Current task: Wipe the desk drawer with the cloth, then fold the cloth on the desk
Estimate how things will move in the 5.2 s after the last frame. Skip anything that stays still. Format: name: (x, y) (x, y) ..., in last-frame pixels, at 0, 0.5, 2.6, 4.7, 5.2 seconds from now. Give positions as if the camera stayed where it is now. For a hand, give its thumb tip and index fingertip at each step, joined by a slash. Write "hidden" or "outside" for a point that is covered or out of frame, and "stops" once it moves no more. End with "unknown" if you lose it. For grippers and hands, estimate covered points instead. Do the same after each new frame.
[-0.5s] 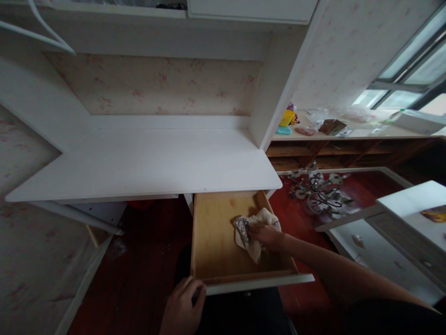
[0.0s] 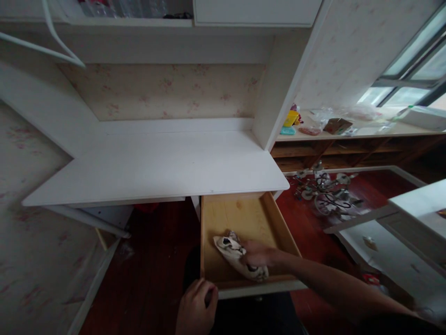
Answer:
cream patterned cloth: (237, 254) (210, 216) (214, 226) (213, 244) (211, 217)
left hand: (213, 288)/(215, 294) (211, 282)/(214, 286) (210, 278)/(214, 282) (210, 282)/(212, 284) (208, 283)/(212, 285)
right hand: (246, 263)/(240, 260) (206, 217)/(204, 210) (208, 226)/(206, 221) (207, 238)/(207, 234) (205, 220)/(203, 211)

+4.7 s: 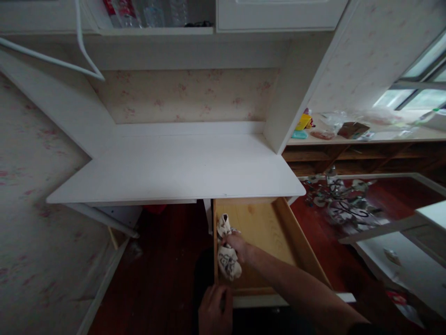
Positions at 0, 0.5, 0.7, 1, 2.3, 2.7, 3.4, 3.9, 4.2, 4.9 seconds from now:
cream patterned cloth: (227, 249) (224, 221) hidden hidden (209, 225) (211, 221) (208, 287) (263, 290) (270, 261) (280, 219)
left hand: (226, 290)/(229, 293) (225, 291)/(228, 293) (226, 293)/(229, 295) (226, 304)/(230, 298) (223, 306)/(228, 299) (224, 308)/(228, 299) (212, 320)/(217, 311) (223, 287)/(222, 276) (243, 276)/(239, 263) (245, 278)/(243, 275)
right hand: (221, 243)/(220, 239) (218, 224)/(216, 215) unknown

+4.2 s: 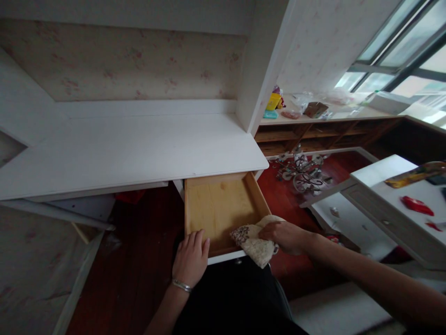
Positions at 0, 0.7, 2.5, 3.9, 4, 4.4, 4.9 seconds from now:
cream patterned cloth: (232, 225) (245, 191) (176, 251) (190, 235) (191, 236) (203, 222) (194, 195)
white-fronted wooden drawer: (224, 216) (228, 216) (230, 215) (224, 194) (224, 193) (221, 184) (217, 181)
left hand: (207, 240)/(205, 232) (209, 242)/(209, 240) (184, 278)/(181, 268) unknown

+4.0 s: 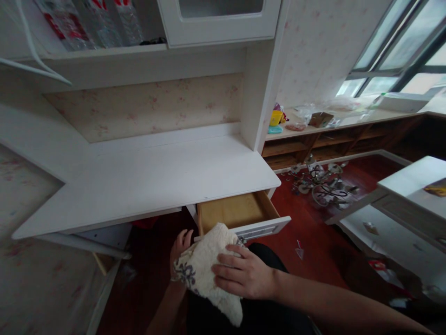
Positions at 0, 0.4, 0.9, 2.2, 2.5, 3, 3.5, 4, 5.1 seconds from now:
cream patterned cloth: (208, 270) (219, 251) (207, 221) hidden (204, 221) (241, 210) (251, 211) (216, 223) (245, 215)
white-fronted wooden drawer: (238, 216) (234, 207) (229, 203) stops
left hand: (194, 244)/(193, 231) (197, 213)/(196, 198) (197, 196)/(195, 186) (193, 187)/(192, 181) stops
right hand: (225, 284)/(218, 282) (223, 261)/(220, 261) (209, 227)/(210, 228) unknown

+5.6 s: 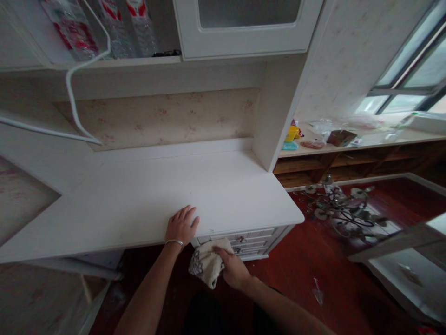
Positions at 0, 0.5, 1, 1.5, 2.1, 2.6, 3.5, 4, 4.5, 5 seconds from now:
cream patterned cloth: (252, 262) (242, 277) (226, 286) (227, 286) (222, 281) (216, 276) (208, 194) (208, 183) (224, 163) (233, 163)
left hand: (197, 218)/(196, 209) (199, 234)/(204, 231) (219, 282)/(211, 256) (228, 300)/(217, 249) (210, 276)/(224, 266) (215, 278)/(205, 256) (198, 180)/(189, 162) (200, 186)/(201, 166) (164, 145)/(166, 150) (202, 177)/(199, 169)

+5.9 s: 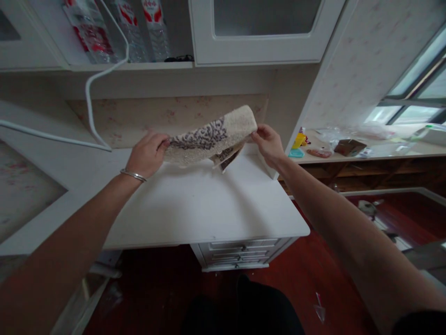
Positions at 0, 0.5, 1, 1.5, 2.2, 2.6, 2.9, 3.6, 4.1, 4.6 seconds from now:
cream patterned cloth: (210, 140) (212, 212) (211, 215) (210, 217) (210, 220) (209, 218) (211, 209) (213, 202) (210, 151) (215, 210)
left hand: (168, 144)/(169, 140) (187, 247)/(191, 247) (186, 194)/(184, 197) (181, 194)/(180, 191) (179, 193)/(179, 191) (173, 190)/(173, 191) (177, 197)/(181, 192) (184, 190)/(179, 190) (170, 163)/(168, 163) (185, 247)/(190, 245)
right hand: (251, 132)/(250, 129) (258, 221)/(250, 225) (226, 188)/(229, 187) (230, 205)/(224, 207) (212, 199)/(210, 198) (217, 187)/(214, 185) (227, 164)/(224, 163) (230, 152)/(228, 150) (249, 140)/(252, 129) (258, 226)/(256, 227)

